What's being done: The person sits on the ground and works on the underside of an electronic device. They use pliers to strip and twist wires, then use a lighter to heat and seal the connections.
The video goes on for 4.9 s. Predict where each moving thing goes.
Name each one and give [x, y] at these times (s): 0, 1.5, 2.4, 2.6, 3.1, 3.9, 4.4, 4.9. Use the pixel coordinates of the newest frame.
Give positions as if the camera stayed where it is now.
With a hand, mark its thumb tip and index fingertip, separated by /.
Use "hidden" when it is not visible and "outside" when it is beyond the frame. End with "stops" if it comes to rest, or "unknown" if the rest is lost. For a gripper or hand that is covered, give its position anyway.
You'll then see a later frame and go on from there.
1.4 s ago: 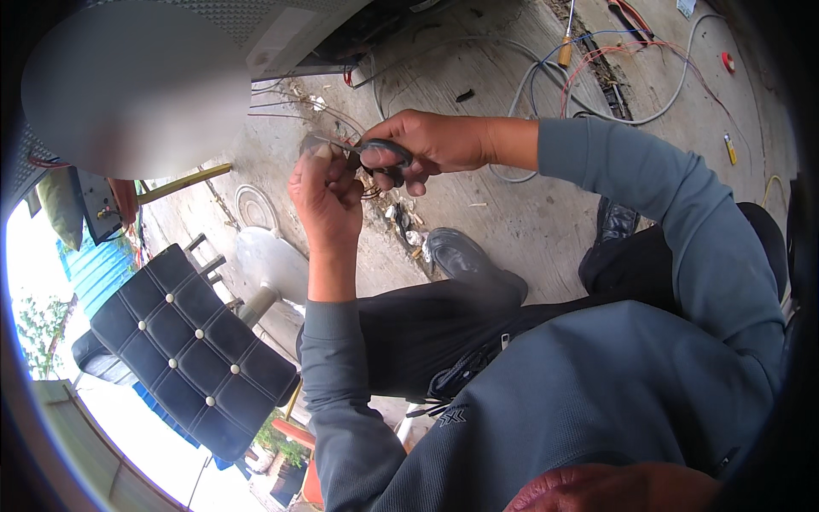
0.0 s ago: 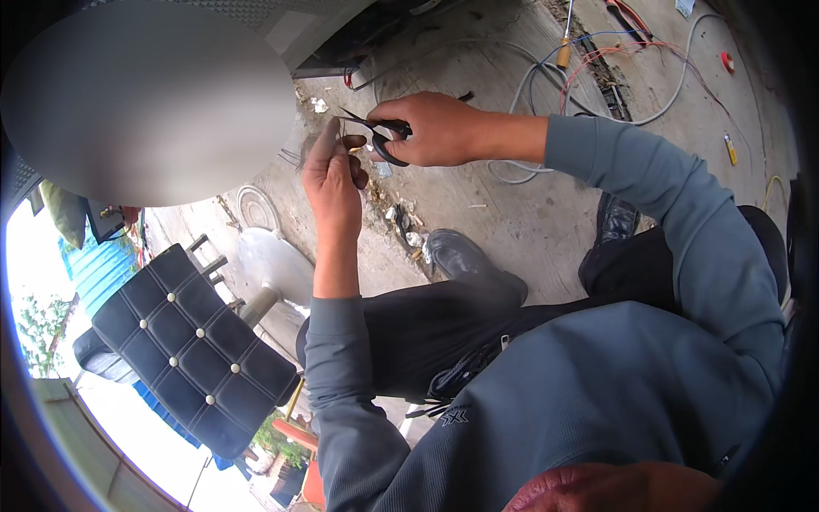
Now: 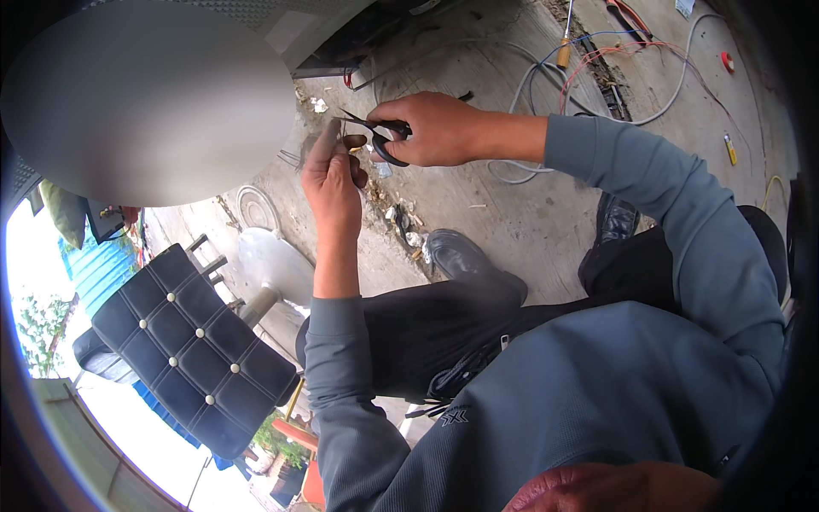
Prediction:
black-handled scissors: [379, 132] [377, 142] [379, 151] [379, 153] [378, 157] [379, 159] [393, 148] [393, 140]
thin dark wire: hidden [264, 131] [268, 126] [270, 124] [263, 113] [266, 109] [261, 110] [256, 109]
left hand: [341, 144]/[340, 122] [349, 144]/[352, 139] [346, 146]/[350, 146] [344, 147]/[351, 148] [335, 152]/[348, 154] [334, 147]/[338, 157] [336, 144]/[342, 150] [324, 156]/[333, 166]
right hand: [386, 150]/[377, 127] [391, 161]/[382, 135] [392, 164]/[392, 154] [396, 164]/[379, 154] [393, 171]/[376, 158] [373, 175]/[371, 169] [387, 132]/[391, 164] [391, 104]/[384, 165]

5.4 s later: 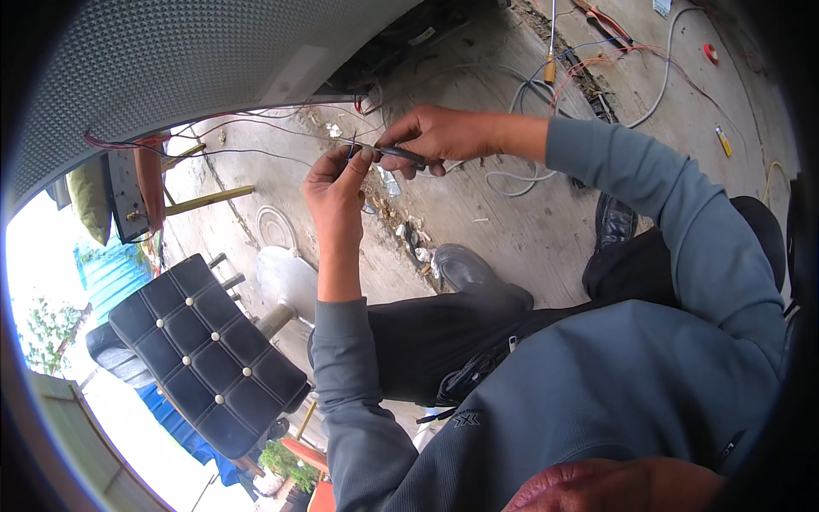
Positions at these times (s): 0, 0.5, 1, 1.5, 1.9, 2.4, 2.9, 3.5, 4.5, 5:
black-handled scissors: [392, 154] [392, 155] [421, 139] [478, 147] [482, 142] [470, 142] [446, 146] [423, 124] [397, 116] [399, 108]
thin dark wire: [262, 151] [267, 138] [267, 145] [278, 133] stops
left hand: [363, 153]/[359, 150] [365, 153]/[362, 153] [381, 158]/[373, 163] [429, 156]/[415, 145] [361, 104]/[351, 98] [357, 101]/[348, 100] [370, 99]/[364, 95] [360, 102]/[359, 96] [368, 105]/[368, 97] [360, 103]/[368, 97]
right hand: [385, 163]/[381, 167] [382, 164]/[380, 169] [433, 142]/[429, 122] [493, 145]/[483, 136] [493, 142]/[488, 136] [479, 152]/[477, 139] [454, 156]/[458, 148] [427, 136]/[427, 122] [399, 129]/[406, 116] [397, 119]/[401, 113]

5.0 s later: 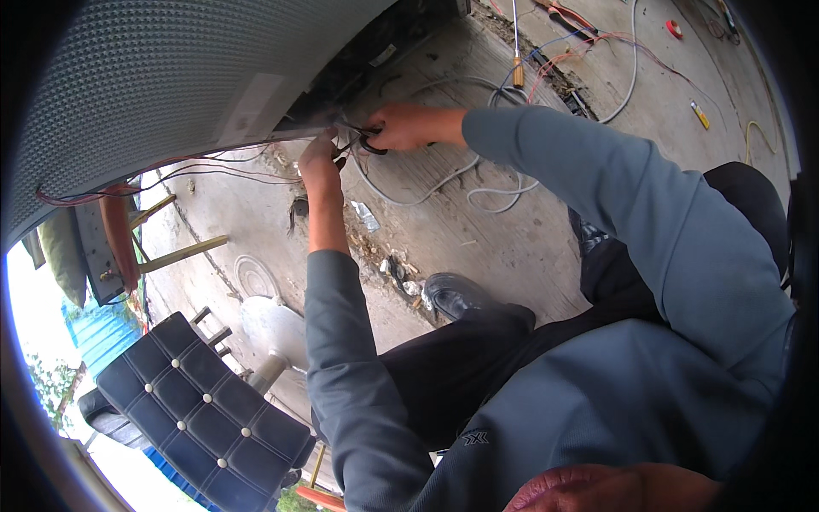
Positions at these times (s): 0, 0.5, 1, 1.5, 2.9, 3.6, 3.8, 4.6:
black-handled scissors: [366, 136] [363, 136] [362, 135] [367, 126] [387, 100] [354, 98] stops
grey cable with red-tipped leads: [491, 84] [486, 81] [480, 80] [476, 77] [436, 162] stops
left hand: [325, 135]/[333, 129] [332, 136]/[340, 131] [335, 137]/[344, 131] [336, 150]/[339, 142] [342, 87]/[339, 83] [334, 91]/[332, 85] stops
right hand: [366, 147]/[369, 141] [354, 146]/[363, 146] [351, 149]/[368, 143] [365, 138]/[372, 128] [389, 110]/[389, 95] [358, 110]/[363, 102] [354, 111]/[358, 99] [356, 109]/[357, 99]

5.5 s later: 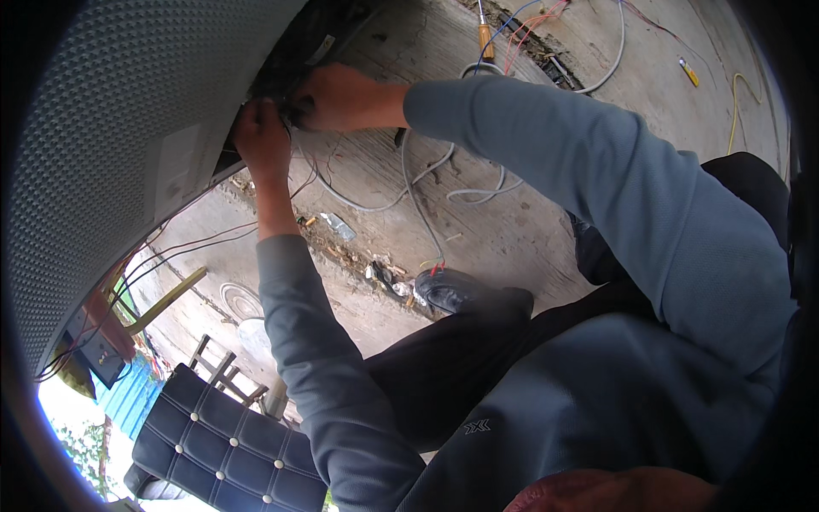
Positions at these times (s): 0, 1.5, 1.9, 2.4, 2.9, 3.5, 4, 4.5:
black-handled scissors: [294, 108] [299, 109] [304, 103] [314, 96] [324, 98] [402, 132] [401, 116] [398, 170]
thin dark wire: [205, 246] [205, 246] [205, 246] [205, 246] [205, 246] [205, 246] [205, 245] [226, 272]
left hand: [266, 100]/[270, 102] [276, 101]/[268, 90] [279, 98]/[269, 90] [288, 95]/[283, 99] [277, 96]/[274, 93] [261, 180]/[270, 150] [312, 210]/[316, 205] [363, 250]/[352, 251]
right hand: [303, 117]/[297, 109] [277, 111]/[295, 116] [286, 115]/[302, 113] [294, 109]/[301, 110] [329, 109]/[318, 89] [422, 130]/[412, 123] [419, 144]/[417, 138] [408, 210]/[425, 197]

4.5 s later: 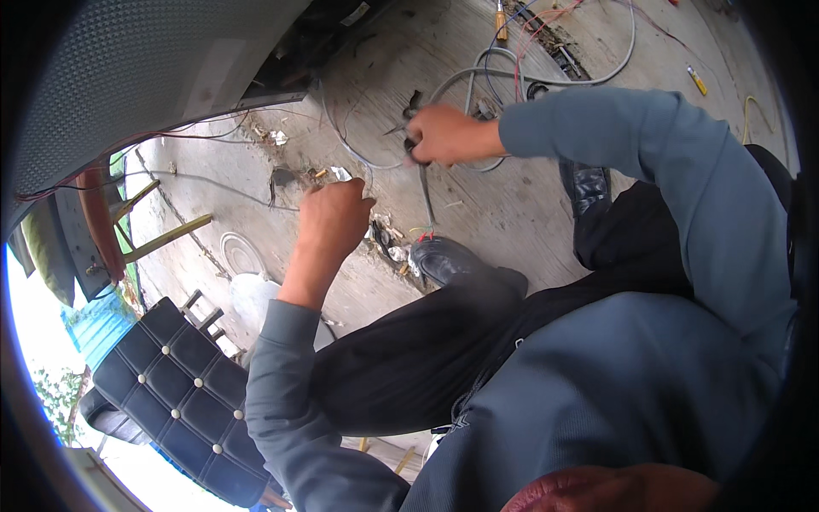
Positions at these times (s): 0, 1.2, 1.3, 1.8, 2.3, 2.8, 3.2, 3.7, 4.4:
black-handled scissors: [408, 132] [347, 189] [348, 189] [350, 179] [393, 165] [429, 155] stops
thin dark wire: [230, 188] [216, 219] [216, 219] [219, 222] [221, 204] [208, 227] [198, 181] [202, 190] [211, 180]
left hand: [363, 196]/[353, 198] [341, 170]/[353, 180] [344, 172]/[355, 180] [342, 169]/[351, 166] [343, 170]/[351, 158] [296, 164]/[298, 150] [338, 82]/[355, 97] [289, 85]/[295, 85] [313, 65]/[316, 65]
right hand: [411, 164]/[429, 155] [356, 210]/[374, 198] [357, 209]/[373, 196] [356, 199]/[354, 150] [374, 135]/[362, 112] [368, 106]/[375, 107] [349, 104]/[353, 112] [311, 49]/[313, 45] [333, 62]/[332, 57]

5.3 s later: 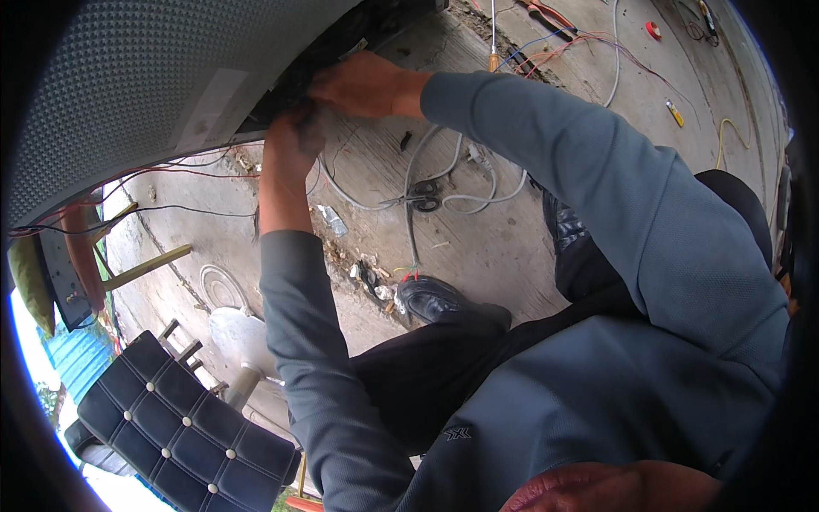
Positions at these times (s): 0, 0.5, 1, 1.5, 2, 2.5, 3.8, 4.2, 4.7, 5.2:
thin dark wire: [205, 212] [205, 210] [208, 202] [208, 200] [207, 201] [205, 204] [192, 231] [192, 231] [199, 232] [207, 217]
left hand: [306, 103]/[312, 101] [306, 105]/[307, 102] [316, 100]/[316, 96] [314, 99]/[314, 99] [313, 109]/[316, 99] [310, 104]/[312, 102] [277, 130]/[276, 127] [250, 131]/[256, 132] [277, 132]/[287, 135] [300, 112]/[308, 110]
right hand: [324, 100]/[320, 94] [330, 88]/[329, 83] [327, 95]/[325, 89] [333, 98]/[327, 88] [333, 95]/[330, 89] [322, 97]/[316, 90] [336, 83]/[339, 93] [327, 112]/[336, 111] [301, 97]/[310, 94] [320, 118]/[326, 113]

